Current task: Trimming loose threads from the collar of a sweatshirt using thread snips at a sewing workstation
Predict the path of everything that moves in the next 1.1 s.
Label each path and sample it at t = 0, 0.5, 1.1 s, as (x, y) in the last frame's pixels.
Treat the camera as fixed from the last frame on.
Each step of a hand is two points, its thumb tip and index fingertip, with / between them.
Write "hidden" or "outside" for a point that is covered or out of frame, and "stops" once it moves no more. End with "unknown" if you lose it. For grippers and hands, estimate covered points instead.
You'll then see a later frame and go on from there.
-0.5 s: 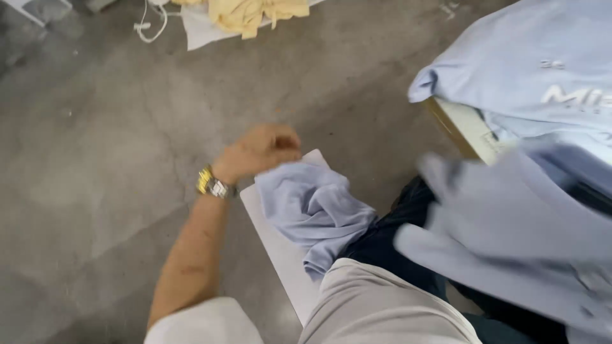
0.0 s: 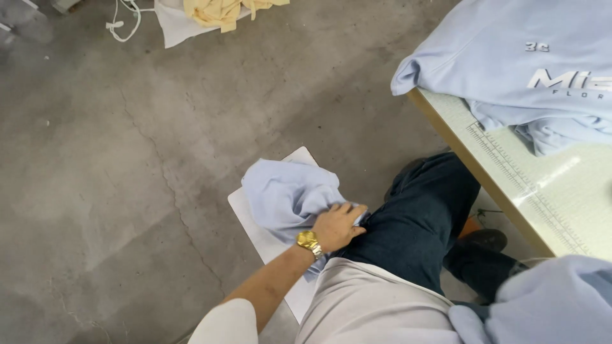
crumpled light blue garment: (294, 203) (334, 227) (593, 335)
left hand: (360, 228)/(363, 206) (265, 204)/(273, 201) (424, 128)/(403, 142)

